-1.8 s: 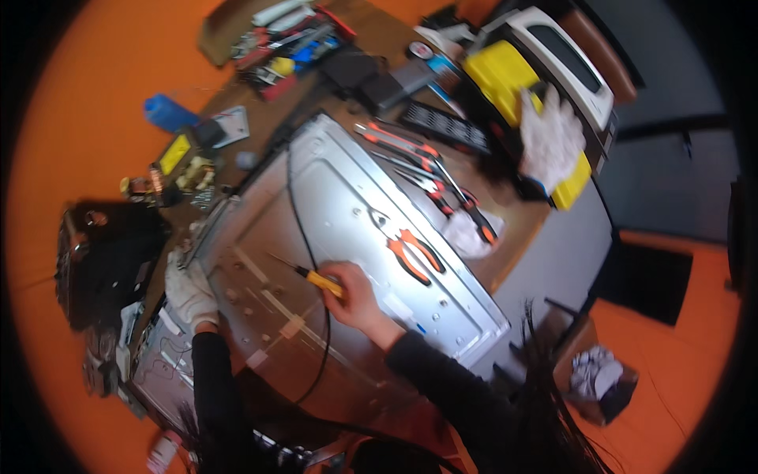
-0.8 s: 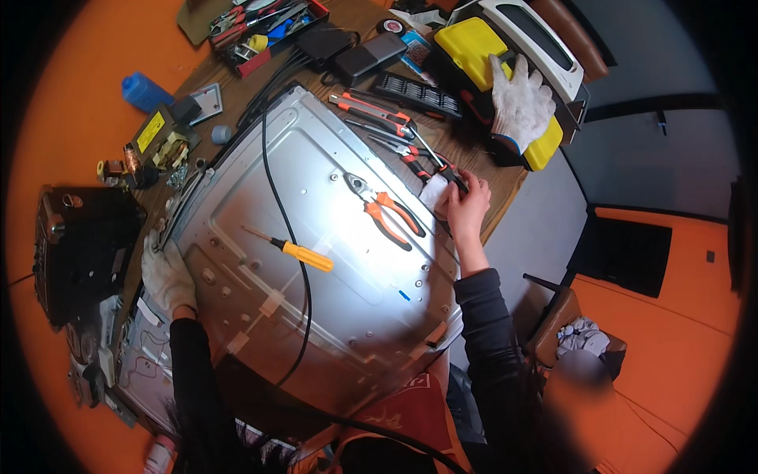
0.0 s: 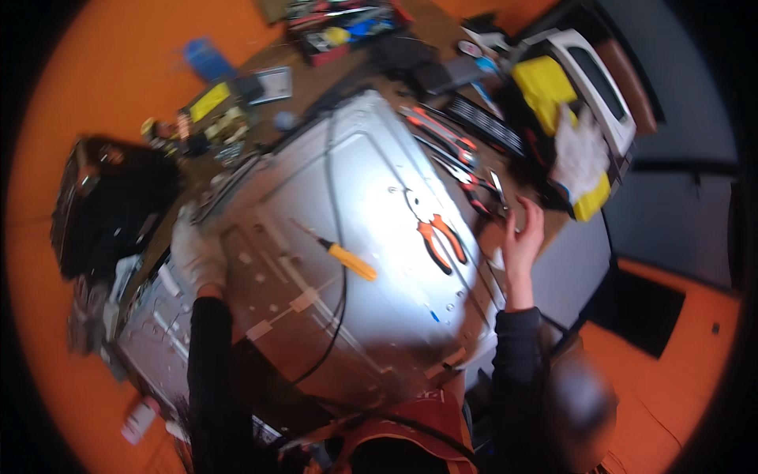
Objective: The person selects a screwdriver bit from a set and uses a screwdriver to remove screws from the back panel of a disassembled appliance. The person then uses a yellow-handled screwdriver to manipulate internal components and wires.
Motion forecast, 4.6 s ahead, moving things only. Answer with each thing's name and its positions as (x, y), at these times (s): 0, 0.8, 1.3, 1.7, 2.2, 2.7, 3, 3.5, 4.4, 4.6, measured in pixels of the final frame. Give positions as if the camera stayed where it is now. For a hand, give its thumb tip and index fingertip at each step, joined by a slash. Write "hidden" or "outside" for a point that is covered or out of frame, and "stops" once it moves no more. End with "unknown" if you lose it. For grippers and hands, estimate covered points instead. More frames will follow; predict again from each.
black and orange screwdriver: (503, 206) (508, 222) stops
black screwdriver bit case: (486, 123) (486, 123) (486, 123) (486, 123) (486, 123) (486, 123) (475, 129) (476, 134) (431, 251) (423, 252)
right hand: (514, 212)/(521, 199) (319, 184)/(306, 171) (241, 316)/(210, 308) (143, 422)/(126, 448) (235, 448)/outside (500, 172)/(512, 135) (483, 155)/(496, 126) (476, 169)/(511, 128) (442, 286)/(461, 249) (436, 284)/(446, 249)

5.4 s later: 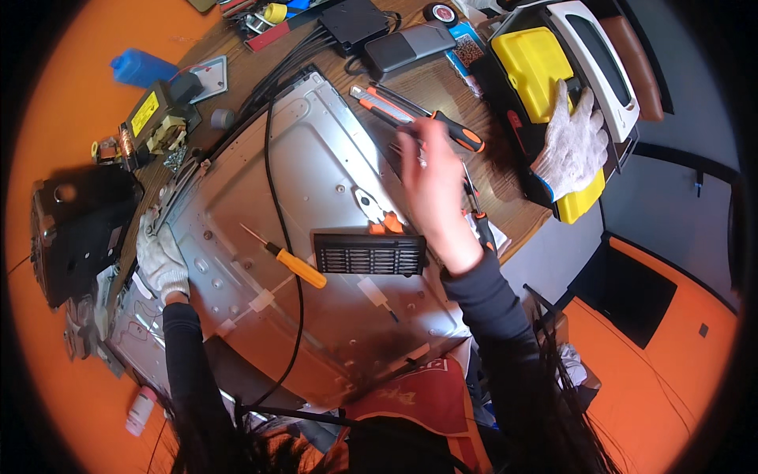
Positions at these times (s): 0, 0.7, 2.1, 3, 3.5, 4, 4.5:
black screwdriver bit case: (370, 255) (370, 255) (381, 279) (392, 360) (426, 431) (454, 423) (450, 441)
slim dark gray precision screwdriver handle: (449, 185) (483, 219) hidden hidden (532, 348) (536, 391) (535, 386)
left hand: (162, 227)/(148, 213) (165, 244)/(149, 224) (296, 368)/(272, 351) (352, 345)/(375, 333) (417, 412)/(443, 389) (431, 398)/(444, 379) (422, 419)/(455, 384)
right hand: (403, 135)/(412, 129) (472, 234)/(474, 216) (394, 304)/(423, 275) (434, 363)/(417, 317) (501, 338)/(499, 305) (488, 398)/(494, 371) (489, 393)/(493, 367)

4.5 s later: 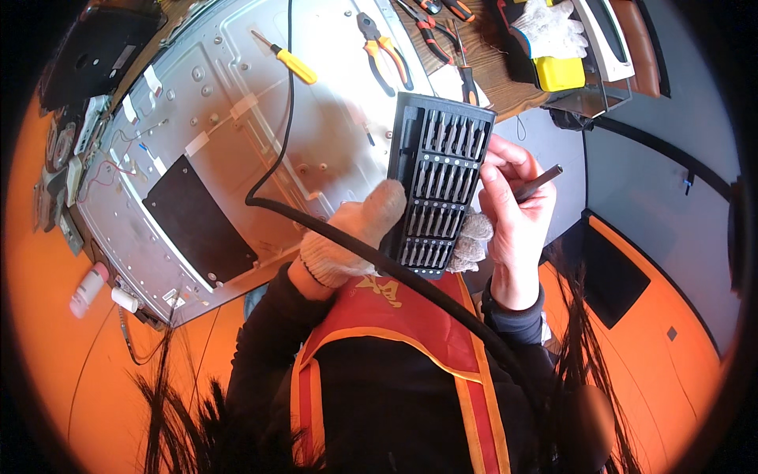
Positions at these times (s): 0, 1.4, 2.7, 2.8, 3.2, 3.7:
black screwdriver bit case: (436, 185) (460, 151) (447, 145) stops
slim dark gray precision screwdriver handle: (529, 188) (561, 190) (543, 177) (545, 177) (546, 173) (546, 170)
left hand: (397, 189)/(434, 189) (396, 110)/(485, 129) unknown
right hand: (478, 170)/(481, 133) (519, 158)/(513, 114) (509, 144)/(500, 105) stops

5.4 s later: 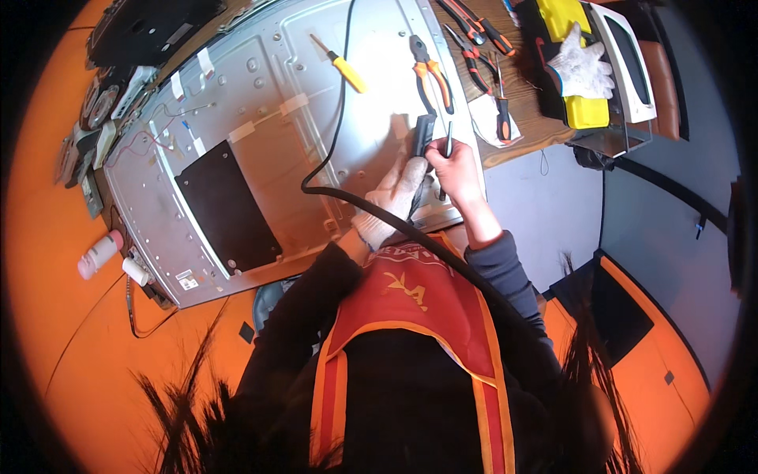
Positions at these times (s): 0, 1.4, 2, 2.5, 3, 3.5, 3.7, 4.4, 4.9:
black screwdriver bit case: (420, 148) (414, 145) (414, 142) (423, 147) (430, 152) (432, 153) (427, 153) (430, 131) (434, 125)
slim dark gray precision screwdriver handle: (447, 158) (499, 185) (513, 199) (487, 170) (473, 164) (491, 142) (482, 142) (532, 222) (532, 219)
small metal screwdriver bit: hidden (464, 158) (470, 173) (438, 151) hidden hidden hidden hidden hidden
left hand: (419, 159)/(415, 139) (399, 158)/(397, 151) (400, 159)/(400, 146) (407, 160)/(409, 149) (421, 167)/(418, 146) (417, 163)/(421, 156) (417, 166)/(421, 153) (395, 157)/(404, 140) (398, 152)/(407, 122)
right hand: (428, 149)/(428, 151) (458, 170)/(468, 154) (461, 182)/(473, 170) (436, 160)/(445, 151) (441, 152)/(448, 148) (434, 149)/(446, 134) (429, 150)/(444, 134) (490, 220)/(488, 178) (495, 220)/(496, 172)

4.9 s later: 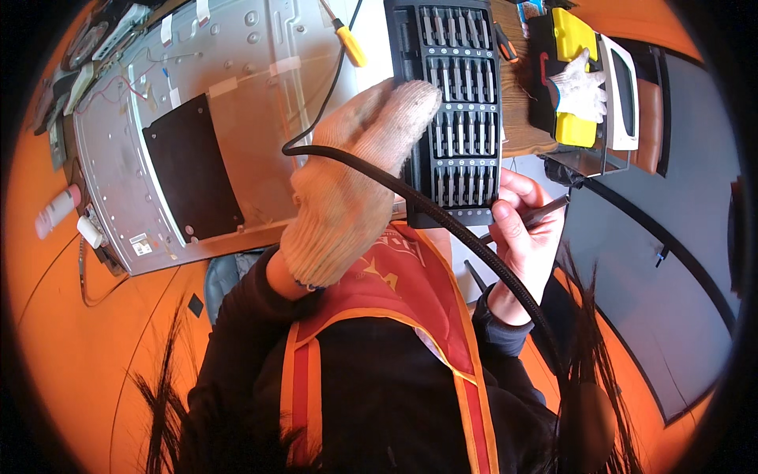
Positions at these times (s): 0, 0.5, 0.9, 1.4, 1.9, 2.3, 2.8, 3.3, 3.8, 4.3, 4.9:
black screwdriver bit case: (450, 109) (449, 111) (451, 116) (451, 112) (431, 99) (410, 93) (412, 93) (415, 91) (387, 116) (388, 105) (388, 105)
slim dark gray precision screwdriver handle: (528, 219) (529, 220) (533, 222) (500, 186) (455, 143) (439, 136) (438, 136) (433, 126) (449, 155) (456, 151) (440, 156)
small metal screwdriver bit: hidden hidden hidden hidden hidden hidden hidden hidden (417, 140) (424, 132) (412, 123)
left hand: (409, 128)/(425, 99) (409, 132)/(423, 102) (415, 136)/(425, 105) (443, 131)/(436, 101) (436, 132)/(431, 111) (415, 114)/(411, 108) (402, 102)/(406, 93) (406, 105)/(393, 92) (383, 111)/(370, 117) (421, 142)/(415, 134) (387, 106)/(426, 107)
right hand: (491, 215)/(499, 168) (488, 213)/(498, 168) (482, 194)/(487, 167) (472, 178)/(479, 171) (442, 150)/(456, 146) (432, 142)/(443, 137) (429, 143)/(444, 141) (421, 133)/(433, 136) (427, 133)/(422, 138) (426, 136)/(420, 134) (432, 157)/(432, 133)

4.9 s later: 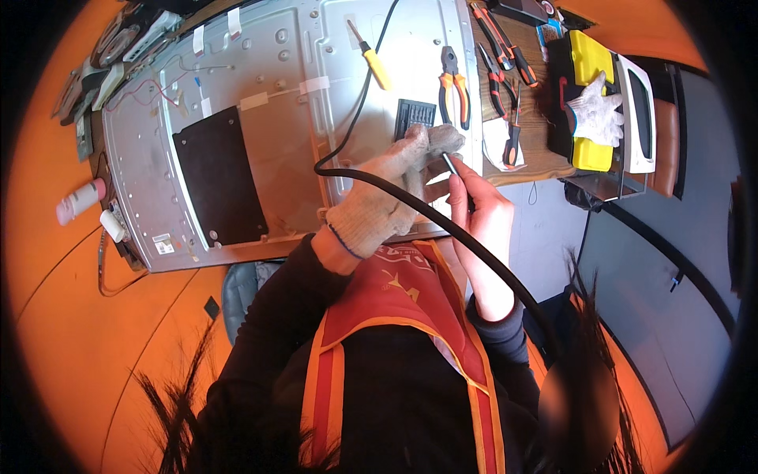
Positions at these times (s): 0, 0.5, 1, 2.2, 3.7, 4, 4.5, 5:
slim dark gray precision screwdriver handle: (458, 180) (445, 176) (440, 193) (515, 122) outside outside stops
small metal screwdriver bit: (434, 148) (423, 140) (423, 138) (537, 29) outside stops
left hand: (410, 131)/(447, 132) (408, 129)/(437, 126) (421, 143)/(447, 136) (257, 190)/(264, 181) (234, 90)/(202, 87) stops
right hand: (451, 181)/(452, 158) (441, 177)/(440, 161) (438, 178)/(441, 168) (525, 111)/(540, 81) outside outside outside outside

